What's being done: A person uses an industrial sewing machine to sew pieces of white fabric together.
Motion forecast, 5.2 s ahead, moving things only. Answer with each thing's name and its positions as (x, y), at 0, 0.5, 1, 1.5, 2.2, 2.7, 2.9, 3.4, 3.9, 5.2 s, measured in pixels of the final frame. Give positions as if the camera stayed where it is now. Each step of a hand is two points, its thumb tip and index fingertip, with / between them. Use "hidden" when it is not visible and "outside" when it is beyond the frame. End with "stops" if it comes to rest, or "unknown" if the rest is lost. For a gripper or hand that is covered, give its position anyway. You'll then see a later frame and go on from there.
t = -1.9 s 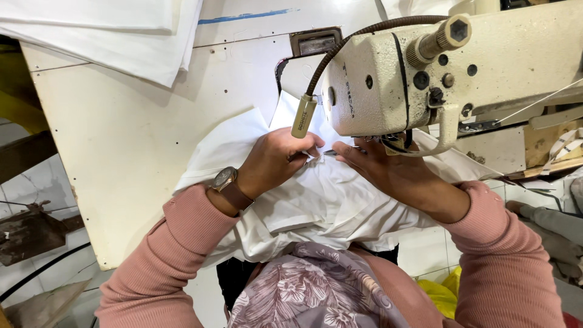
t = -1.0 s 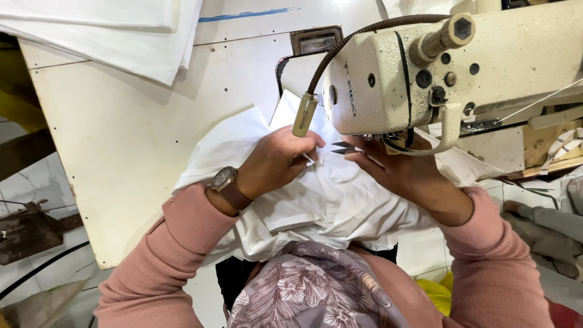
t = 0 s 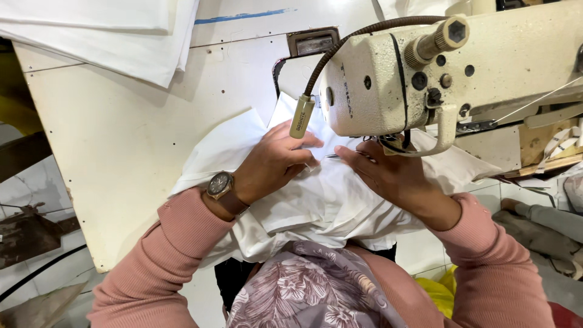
small metal thread snips: (341, 156) (340, 154) (339, 154) (343, 151) (353, 146) (349, 157) (342, 157) (341, 162) (340, 160) (337, 165)
left hand: (310, 161)/(312, 163) (308, 158)/(312, 162) (307, 158)/(311, 161) (309, 161)/(311, 162) (309, 148)/(305, 149) (310, 156)/(307, 159) (309, 158)/(309, 158) (314, 163)/(312, 164) (317, 165)/(308, 167) (307, 170)/(304, 165)
right hand: (349, 164)/(338, 152) (351, 157)/(336, 148) (350, 157)/(332, 148) (346, 161)/(335, 145) (344, 155)/(351, 140) (343, 163)/(346, 147) (345, 165)/(343, 155) (341, 162)/(339, 158) (338, 163)/(333, 157) (340, 172)/(333, 164)

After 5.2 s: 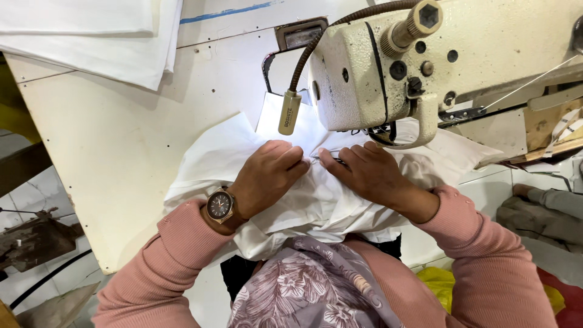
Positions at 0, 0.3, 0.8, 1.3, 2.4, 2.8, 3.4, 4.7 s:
small metal thread snips: (332, 159) (331, 160) (329, 159) (350, 165) (349, 164) (347, 151) (333, 169) (351, 153)
left hand: (301, 166)/(299, 161) (301, 163)/(298, 161) (299, 161)/(296, 163) (307, 162)/(299, 159) (309, 166)/(301, 156) (304, 157)/(306, 157) (306, 158)/(314, 151) (314, 151)/(317, 142)
right hand: (334, 166)/(327, 158) (334, 165)/(328, 159) (331, 167)/(324, 153) (335, 166)/(331, 144) (338, 162)/(324, 152) (331, 145)/(324, 140) (334, 160)/(319, 148) (337, 149)/(333, 141)

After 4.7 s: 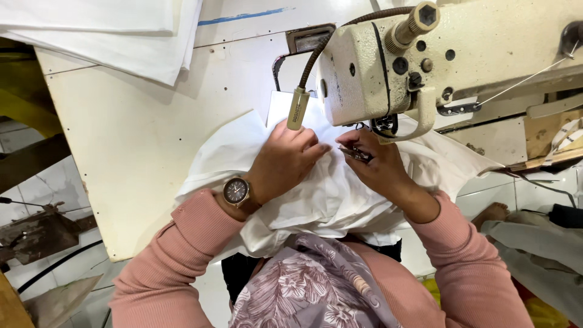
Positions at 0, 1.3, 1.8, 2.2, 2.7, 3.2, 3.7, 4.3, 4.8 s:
white fabric garment: (324, 179) (333, 187) (337, 188) (341, 188) (340, 190) (339, 194) (338, 196) (336, 194) (334, 194)
small metal thread snips: (356, 154) (350, 147) (361, 160) (358, 162) (350, 148) (347, 157) (348, 146) (351, 167) (353, 163)
left hand: (320, 152)/(323, 143) (305, 154)/(306, 152) (312, 163)/(313, 158) (322, 160)/(317, 159) (321, 157)/(324, 151) (319, 151)/(317, 154) (321, 168)/(319, 158) (317, 152)/(315, 156) (313, 152)/(312, 161)
right hand: (342, 149)/(339, 142) (333, 145)/(329, 141) (349, 155)/(338, 146) (344, 155)/(337, 148) (335, 150)/(334, 145) (334, 155)/(337, 150) (331, 154)/(333, 152) (333, 165)/(338, 158) (335, 166)/(338, 161)

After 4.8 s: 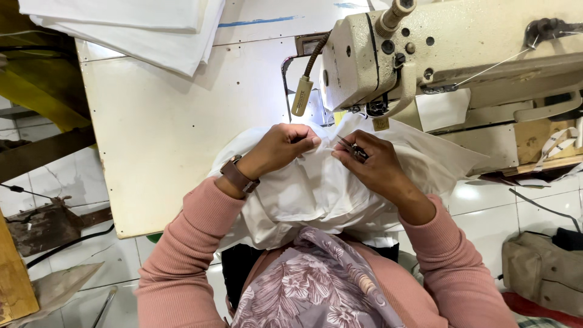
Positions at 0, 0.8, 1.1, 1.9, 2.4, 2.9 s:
small metal thread snips: (353, 149) (351, 149) (339, 161) (339, 157) stops
right hand: (337, 152)/(339, 148) (343, 148)/(339, 140) (337, 165)/(332, 156) (337, 159)/(330, 152) stops

